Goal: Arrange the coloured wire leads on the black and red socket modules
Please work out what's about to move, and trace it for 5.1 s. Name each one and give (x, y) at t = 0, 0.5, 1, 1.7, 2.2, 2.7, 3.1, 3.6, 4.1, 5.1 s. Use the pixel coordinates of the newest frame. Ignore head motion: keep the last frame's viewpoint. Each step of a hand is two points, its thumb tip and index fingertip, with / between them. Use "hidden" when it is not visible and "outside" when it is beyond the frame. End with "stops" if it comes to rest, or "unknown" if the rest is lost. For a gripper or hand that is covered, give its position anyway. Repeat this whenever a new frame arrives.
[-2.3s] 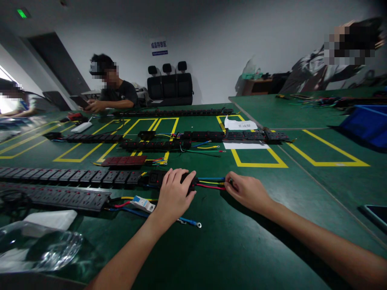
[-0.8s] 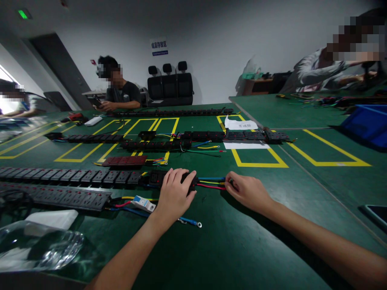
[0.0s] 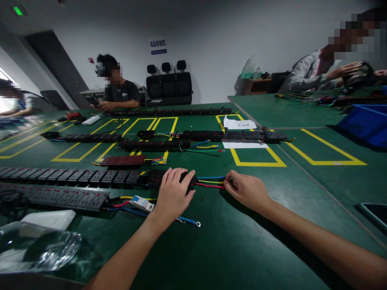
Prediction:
left hand: (191, 189)/(195, 172) (191, 189)/(195, 172) (191, 189)/(195, 172) (190, 187)/(194, 170) (189, 187)/(192, 167) (181, 183)/(191, 169) (184, 182)/(194, 168) (183, 183)/(195, 169) (184, 182)/(191, 166) (184, 181)/(189, 165)
right hand: (226, 182)/(228, 183) (226, 181)/(228, 183) (227, 182)/(228, 184) (230, 172)/(228, 176) (229, 168)/(229, 176) (231, 169)/(228, 176) (233, 168)/(231, 172) (231, 167)/(235, 174) (234, 169)/(229, 171) (235, 166)/(229, 170)

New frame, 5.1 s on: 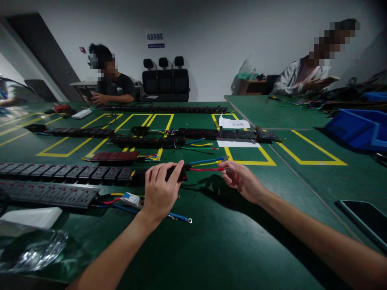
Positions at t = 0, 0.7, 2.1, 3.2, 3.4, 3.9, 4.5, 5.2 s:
right hand: (227, 164)/(221, 168) (224, 166)/(223, 171) (224, 168)/(223, 172) (223, 168)/(225, 173) (225, 167)/(222, 168) (219, 173)/(224, 172) (217, 175)/(222, 171) (215, 176)/(221, 176)

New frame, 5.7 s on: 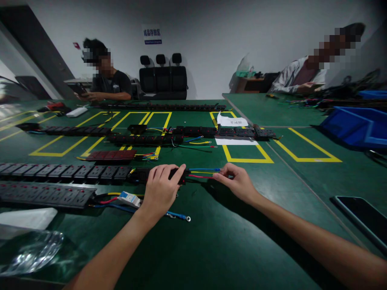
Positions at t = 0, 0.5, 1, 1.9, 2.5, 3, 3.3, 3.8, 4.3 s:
right hand: (214, 175)/(222, 179) (215, 173)/(221, 178) (219, 167)/(220, 173) (222, 166)/(223, 172) (220, 167)/(222, 173) (221, 167)/(224, 173) stops

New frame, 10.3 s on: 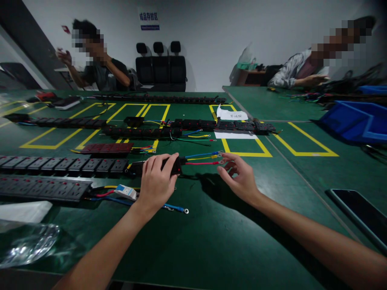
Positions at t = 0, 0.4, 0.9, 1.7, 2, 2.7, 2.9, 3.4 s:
right hand: (220, 168)/(221, 156) (222, 166)/(217, 154) (222, 165)/(216, 161) (220, 162)/(216, 161) (220, 163)/(217, 163) (218, 164)/(218, 165) (218, 165)/(218, 166) (226, 155)/(224, 161)

